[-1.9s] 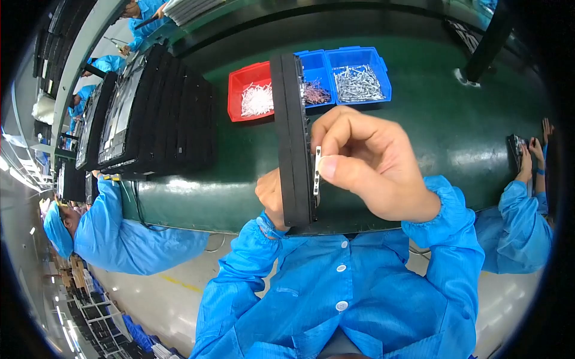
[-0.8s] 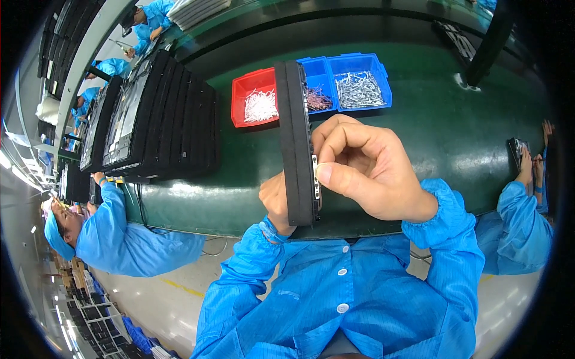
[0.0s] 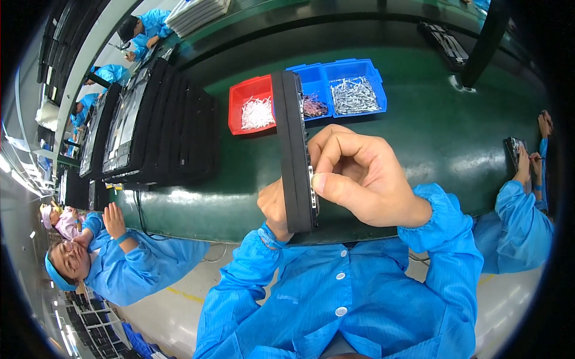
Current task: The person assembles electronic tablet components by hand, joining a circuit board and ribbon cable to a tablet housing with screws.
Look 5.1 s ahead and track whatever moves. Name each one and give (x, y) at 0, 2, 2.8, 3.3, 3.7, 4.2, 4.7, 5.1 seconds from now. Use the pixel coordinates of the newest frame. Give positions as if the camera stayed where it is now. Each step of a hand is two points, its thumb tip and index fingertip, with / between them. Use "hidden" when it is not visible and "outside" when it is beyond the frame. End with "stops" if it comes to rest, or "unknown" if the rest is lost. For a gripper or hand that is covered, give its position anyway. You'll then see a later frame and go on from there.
tablet assembly in black holder: (294, 153) (309, 146) (311, 146) (278, 168) (293, 123) (430, 112) (419, 117) (408, 115)
tablet assembly in black holder: (444, 45) (444, 45) (444, 45) (444, 45) (444, 45) (444, 45) (444, 45) (372, 40)
small silver button strip: (312, 187) (327, 179) (328, 180) hidden hidden hidden hidden hidden
left hand: (311, 185)/(306, 170) (324, 183)/(297, 146) (319, 180)/(299, 148) (226, 181)/(255, 156) (266, 197)/(290, 191) (296, 183)/(299, 184) (317, 186)/(318, 178) (318, 177)/(316, 177)
right hand: (318, 187)/(324, 186) (333, 199)/(325, 144) (327, 172)/(318, 129) (329, 168)/(314, 147) (340, 121)/(330, 118) (458, 111)/(453, 113) (444, 114)/(446, 105) (379, 58)/(412, 37)

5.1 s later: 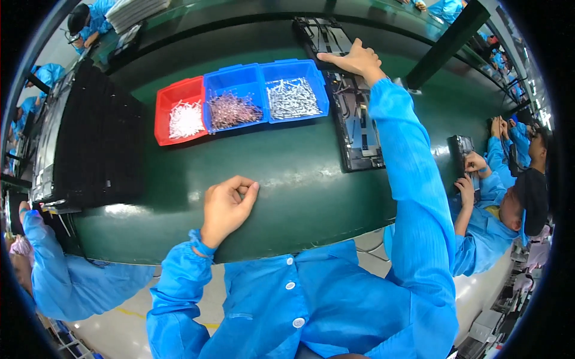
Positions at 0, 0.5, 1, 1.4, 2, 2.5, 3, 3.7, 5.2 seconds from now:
tablet assembly in black holder: (325, 40) (340, 28) (308, 214) stops
left hand: (255, 187)/(252, 186) (255, 177)/(252, 181) (225, 125)/(222, 118) (237, 116)/(232, 113) (206, 138)/(206, 140) (211, 141)/(210, 139) (209, 139)/(209, 138) (209, 140)/(208, 138) (220, 155)/(220, 149)
right hand: (323, 58)/(361, 39) (341, 34)/(352, 33) (350, 286)/(372, 212) (310, 270)/(352, 216) (241, 114)/(249, 106) (226, 107)/(241, 94) (229, 102)/(243, 105) (233, 107)/(247, 104) (261, 83)/(248, 70)

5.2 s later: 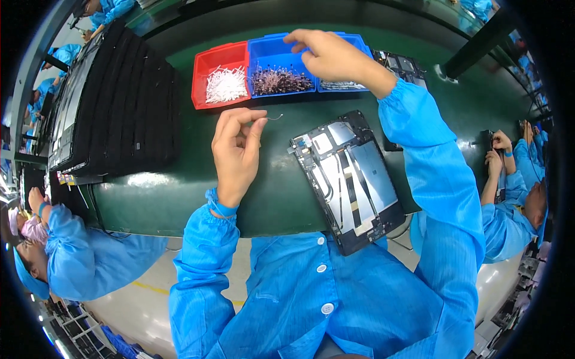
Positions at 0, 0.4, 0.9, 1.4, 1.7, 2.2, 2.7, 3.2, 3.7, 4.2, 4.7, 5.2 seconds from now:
tablet assembly in black holder: (348, 181) (348, 181) (331, 187) (327, 192) stops
thin wire with small black component: (273, 118) (292, 144) (312, 181) (304, 181) (299, 169) (300, 171) (290, 164) (288, 165) (288, 166) (288, 166) (295, 165) (297, 162)
left hand: (262, 121)/(262, 115) (284, 150)/(283, 144) (305, 183)/(305, 178) (298, 184)/(298, 177) (289, 173)/(289, 166) (285, 185)/(290, 168) (280, 167)/(277, 161) (281, 167)/(276, 168) (280, 169)/(277, 170) (280, 168)/(278, 168) (285, 168)/(280, 166) (290, 165)/(282, 163)
right hand: (305, 52)/(290, 39) (331, 145)/(333, 121) (365, 187)/(370, 170) (343, 138)/(341, 127) (325, 166)/(324, 133) (310, 178)/(309, 170) (305, 168)/(304, 163) (303, 173)/(305, 167) (303, 172)/(310, 168) (303, 172)/(308, 166) (311, 169)/(314, 166) (312, 159)/(316, 155)

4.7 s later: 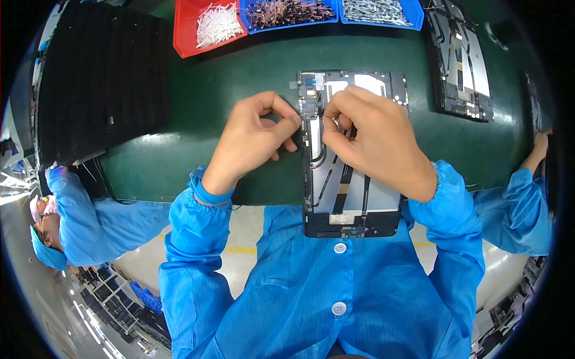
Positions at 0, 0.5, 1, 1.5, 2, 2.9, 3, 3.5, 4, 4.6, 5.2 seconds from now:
tablet assembly in black holder: (352, 156) (352, 156) (352, 156) (352, 156) (352, 156) (352, 156) (352, 156) (348, 165) (270, 103) (279, 85) (281, 86)
small silver button strip: hidden hidden hidden outside (328, 95) (396, 91) (398, 98) (425, 118) (493, 189) (337, 205) (333, 219)
left hand: (298, 121)/(292, 119) (305, 118)/(295, 114) (303, 114)/(291, 112) (297, 104)/(290, 105) (310, 87)/(311, 87) (196, 24)/(191, 18) (203, 35)/(199, 27) (321, 149)/(317, 126) (304, 179)/(286, 157) (302, 138)/(288, 108) (302, 135)/(280, 99)
right hand: (333, 125)/(336, 121) (335, 111)/(339, 107) (361, 6)/outside outside (344, 105)/(346, 100) (401, 101)/(403, 93) (402, 104)/(402, 98) (388, 130)/(389, 127) (526, 197)/(496, 165) (363, 213)/(368, 192) (349, 232)/(360, 209)

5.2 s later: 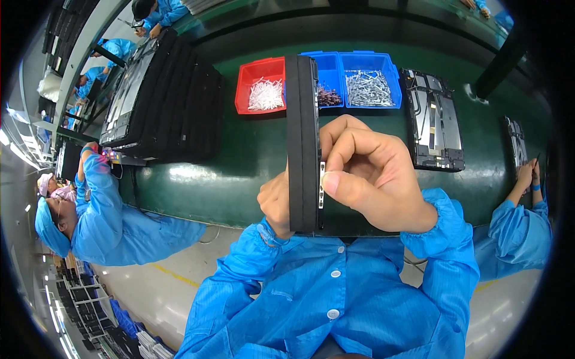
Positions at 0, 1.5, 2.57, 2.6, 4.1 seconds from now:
small silver button strip: (322, 185) (332, 185) (334, 182) (335, 180) (329, 181)
left hand: (313, 182)/(302, 154) (316, 181)/(303, 150) (314, 182)/(311, 160) (314, 183)/(314, 165) (321, 185)/(313, 156)
right hand: (328, 188)/(334, 184) (335, 170)/(333, 164) (337, 168)/(327, 143) (338, 168)/(327, 143) (334, 211)/(323, 142)

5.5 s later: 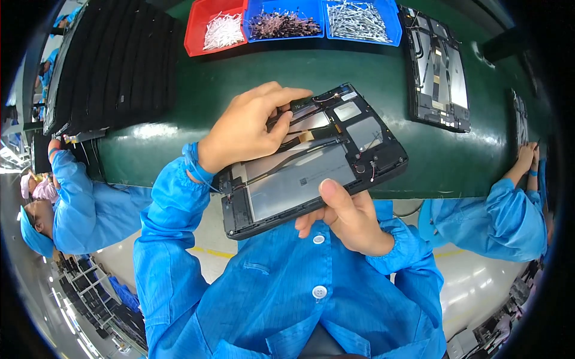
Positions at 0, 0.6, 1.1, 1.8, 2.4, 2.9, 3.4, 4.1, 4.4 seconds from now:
tablet assembly in black holder: (310, 162) (350, 150) (453, 100) (446, 70) (438, 59) stops
thin wire with small black component: hidden hidden hidden (238, 29) (332, 99) (316, 97) (316, 104) (313, 103) (329, 104)
left hand: (285, 114)/(308, 95) (283, 90)/(280, 69) (243, 31)/(240, 25) (235, 31)/(231, 29) (318, 102)/(317, 100) (307, 104)/(309, 93) (310, 113)/(312, 96) (305, 106)/(312, 98) (308, 105)/(310, 92)
right hand: (330, 179)/(303, 176) (384, 170)/(395, 140) (492, 113)/(489, 96) (473, 68)/(467, 60) (426, 39)/(458, 22) (322, 103)/(318, 79) (323, 110)/(323, 98) (319, 109)/(321, 99) (329, 109)/(331, 99)

